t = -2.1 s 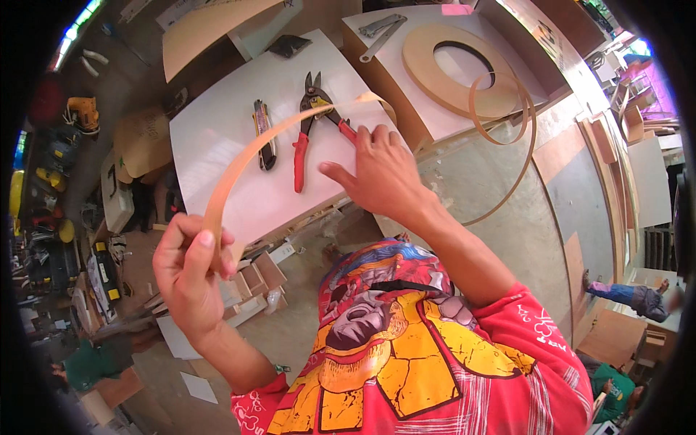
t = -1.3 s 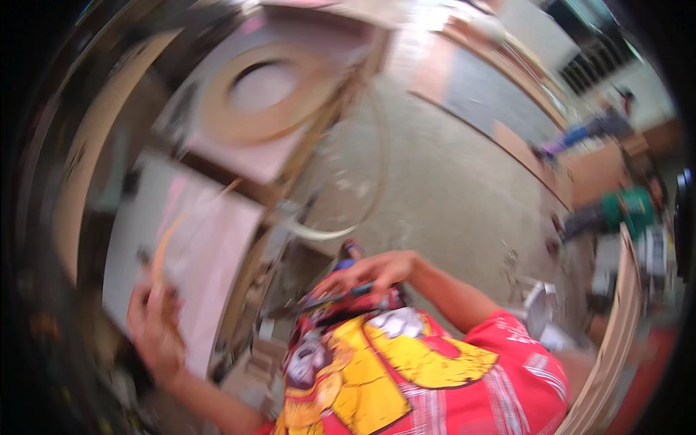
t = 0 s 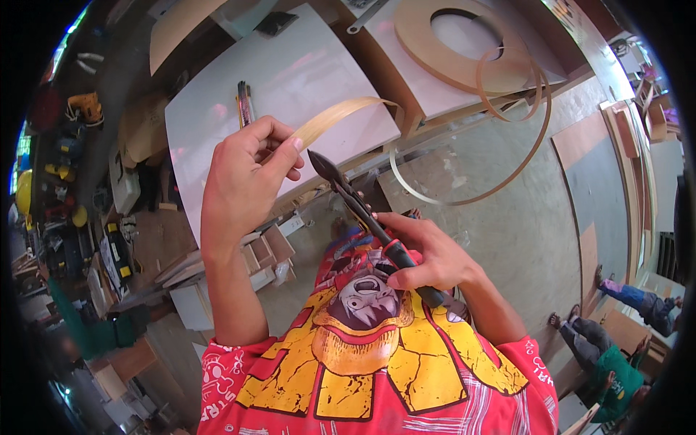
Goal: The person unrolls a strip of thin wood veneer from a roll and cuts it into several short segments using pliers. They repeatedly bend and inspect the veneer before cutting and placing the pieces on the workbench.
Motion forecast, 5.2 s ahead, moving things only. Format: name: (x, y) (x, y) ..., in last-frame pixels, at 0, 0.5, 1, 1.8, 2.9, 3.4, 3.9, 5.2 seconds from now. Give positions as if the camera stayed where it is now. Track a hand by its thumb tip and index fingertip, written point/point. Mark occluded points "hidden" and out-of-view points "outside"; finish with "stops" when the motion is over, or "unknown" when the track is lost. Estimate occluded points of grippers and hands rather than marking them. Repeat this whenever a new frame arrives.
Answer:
red-handled snips: (361, 212) (345, 221) (339, 219) (338, 219) (417, 213) (318, 69) (273, 79) (267, 79)
long veneer strip trailing from the roll: (353, 104) (349, 126) (344, 124) (345, 119) (342, 127) (316, 138) (306, 166) (380, 128)
short veneer piece: hidden hidden hidden hidden (271, 197) (292, 221) (281, 229) (182, 208)
left hand: (298, 139)/(295, 147) (289, 174)/(286, 183) (286, 179)/(283, 185) (286, 181)/(285, 191) (279, 175)/(290, 155) (269, 184)/(262, 166) (260, 204)/(255, 191) (145, 183)/(147, 167)
right hand: (393, 280)/(372, 217) (374, 285)/(358, 226) (370, 284)/(362, 225) (369, 279)/(367, 227) (437, 281)/(416, 211) (347, 98)/(353, 50) (292, 103)/(299, 55) (424, 153)/(413, 151)

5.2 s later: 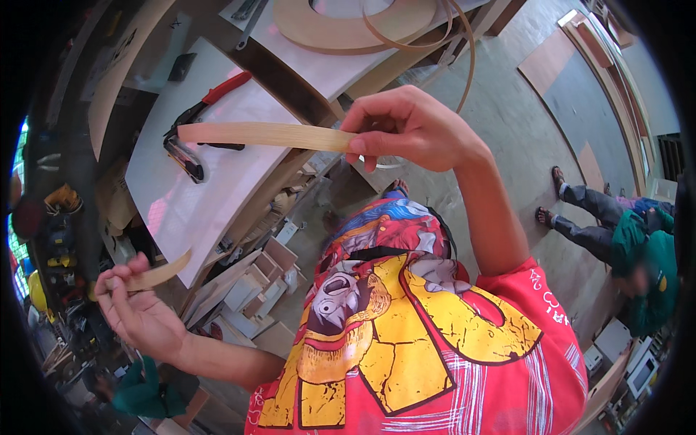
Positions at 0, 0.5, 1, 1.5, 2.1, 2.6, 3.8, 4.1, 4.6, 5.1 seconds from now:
long veneer strip trailing from the roll: (294, 136) (250, 146) (232, 163) (252, 167) (278, 179) (263, 195) (251, 198) (255, 194) (240, 198) (240, 207)
short veneer piece: (152, 277) (238, 182) (243, 204) (291, 217) (329, 242) (273, 243) (234, 197) (235, 193) (225, 193) (227, 202)
left hand: (115, 270)/(112, 255) (270, 152)/(265, 137) (267, 167)/(255, 156) (254, 174)/(246, 161) (259, 187)/(259, 167) (213, 195)/(205, 186) (203, 193)/(180, 152) (197, 190)/(173, 154) (181, 205)/(194, 173) (169, 215)/(191, 177)
right hand: (349, 144)/(341, 145) (324, 164)/(308, 161) (321, 171)/(306, 170) (319, 178)/(304, 177) (313, 188)/(308, 188) (326, 181)/(314, 176) (279, 208)/(266, 193) (278, 198)/(279, 200) (274, 202)/(269, 205) (274, 212)/(286, 224)

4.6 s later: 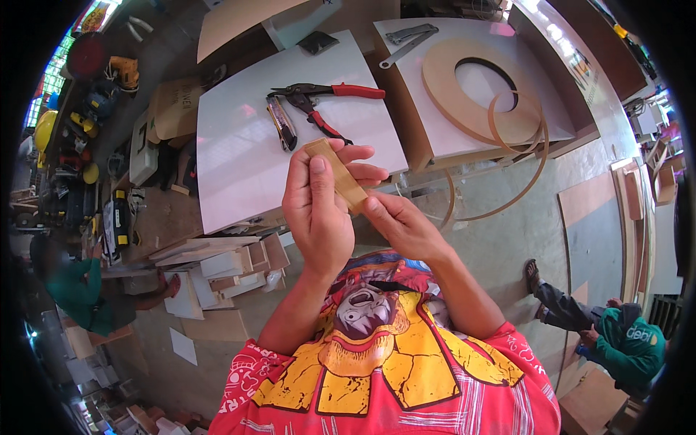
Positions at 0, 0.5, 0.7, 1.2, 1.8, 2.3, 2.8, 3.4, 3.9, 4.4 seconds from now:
long veneer strip trailing from the roll: (346, 185) (341, 192) (346, 207) (343, 205) (348, 205) (334, 195) (336, 195) (363, 192) (440, 184) (391, 225)
short veneer piece: (336, 174) (332, 181) (329, 179) (312, 188) (312, 192) (297, 181) (293, 186) (332, 179) (341, 269) (372, 228)
left hand: (312, 158)/(335, 144) (302, 159)/(328, 144) (298, 161)/(326, 146) (256, 151)/(261, 134) (212, 148)/(217, 137) (209, 158)/(206, 145) (199, 168)/(193, 149) (188, 148)/(188, 133) (370, 229)/(380, 256) (359, 234)/(357, 232)
right hand: (363, 204)/(347, 204) (355, 212)/(350, 226) (354, 214)/(351, 229) (362, 222)/(356, 218) (383, 216)/(375, 214) (376, 209)/(370, 207) (385, 211)/(377, 203) (402, 203)/(395, 192) (398, 251)/(395, 238) (388, 236)/(384, 220)

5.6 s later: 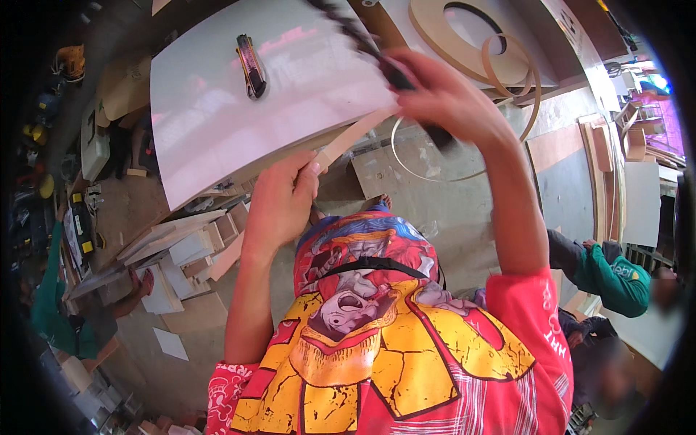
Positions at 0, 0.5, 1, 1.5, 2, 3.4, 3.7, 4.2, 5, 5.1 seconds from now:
red-handled snips: (378, 57) (405, 217) (400, 216) (393, 217) (388, 211) (332, 78) (310, 58) (281, 48) stops
long veneer strip trailing from the roll: (353, 133) (372, 137) (374, 144) (369, 146) (355, 137) (459, 140) (459, 140) (459, 140) (422, 207) (429, 209)
short veneer piece: (223, 261) (345, 159) (344, 168) (341, 171) (334, 171) (174, 61) (222, 31) (196, 28) stops
left hand: (315, 166)/(318, 175) (347, 154)/(350, 166) (347, 166)/(347, 175) (341, 168)/(342, 180) (334, 168)/(339, 179) (235, 37)/(241, 21) (233, 6)/outside (438, 257)/(412, 230) (368, 237)/(352, 235) (352, 243)/(342, 241)
right hand: (395, 116)/(386, 79) (423, 276)/(408, 227) (424, 274)/(398, 229) (414, 272)/(396, 224) (410, 262)/(401, 222) (322, 123)/(368, 65) (293, 109)/(354, 41) (468, 159)/(479, 157) (537, 177)/(529, 170) (552, 174)/(548, 165)

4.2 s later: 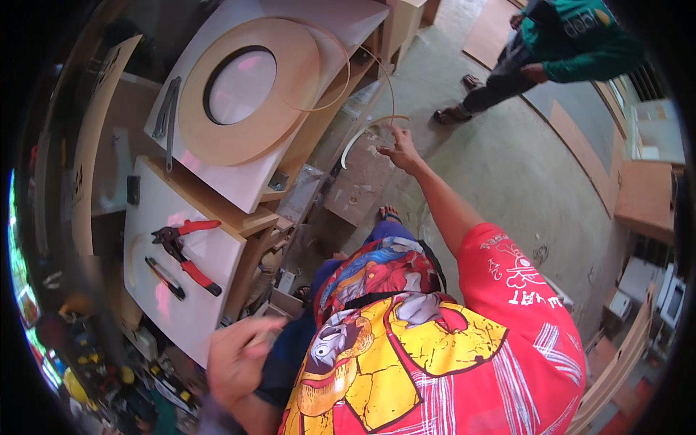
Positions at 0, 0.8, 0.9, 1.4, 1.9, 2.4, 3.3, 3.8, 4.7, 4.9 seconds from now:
long veneer strip trailing from the roll: (370, 125) (372, 215) (379, 212) (342, 268) (331, 265) (346, 262) (295, 242) (253, 266) (266, 245) (268, 250)
short veneer piece: hidden hidden hidden hidden hidden hidden hidden (280, 269) (249, 289) (245, 294)
left hand: (263, 343)/(264, 321) (316, 291)/(308, 294) (308, 302)/(305, 303) (301, 325)/(297, 323) (305, 319)/(301, 318) (287, 337)/(287, 336) (253, 286)/(252, 288) (228, 296)/(230, 278) (215, 292)/(212, 278) (214, 297)/(209, 284)
right hand: (380, 143)/(390, 130) (408, 137)/(398, 135) (423, 115)/(418, 106) (334, 294)/(334, 284) (328, 312)/(302, 298) (366, 263)/(355, 245) (290, 276)/(287, 279) (284, 273)/(280, 272) (250, 286)/(250, 275) (244, 292)/(246, 281)

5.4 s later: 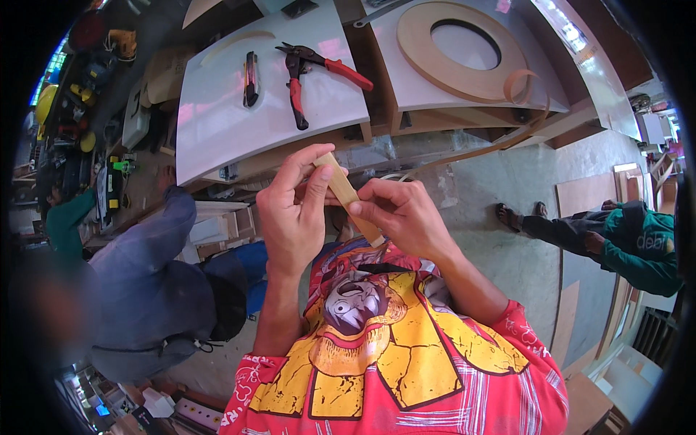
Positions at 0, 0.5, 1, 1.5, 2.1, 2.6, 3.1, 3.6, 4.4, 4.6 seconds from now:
red-handled snips: (306, 64) (306, 64) (306, 64) (306, 64) (306, 64) (306, 64) (307, 68) (417, 229) (402, 249) (401, 249)
long veneer strip trailing from the roll: (341, 185) (337, 192) (307, 179) (313, 177) (389, 153) (385, 131) (355, 181) (353, 162) (379, 184) (378, 183)
short veneer piece: (351, 201) (345, 207) (276, 175) (279, 175) (326, 262) (293, 286) (286, 292) (273, 284) (289, 307) (290, 307)
left hand: (327, 164)/(329, 146) (320, 164)/(314, 145) (180, 164)/(168, 151) (185, 173)/(175, 162) (347, 219)/(361, 231) (342, 221)/(349, 232) (336, 216)/(339, 221) (328, 196)/(335, 202) (348, 220)/(350, 225) (348, 221)/(349, 228)
right hand: (351, 207)/(355, 206) (343, 209)/(344, 204) (361, 192)/(354, 174) (377, 184)/(368, 173) (370, 240)/(366, 230) (348, 220)/(337, 182) (297, 104)/(330, 71) (428, 266)/(424, 232) (416, 285)/(412, 261) (416, 286)/(414, 264)

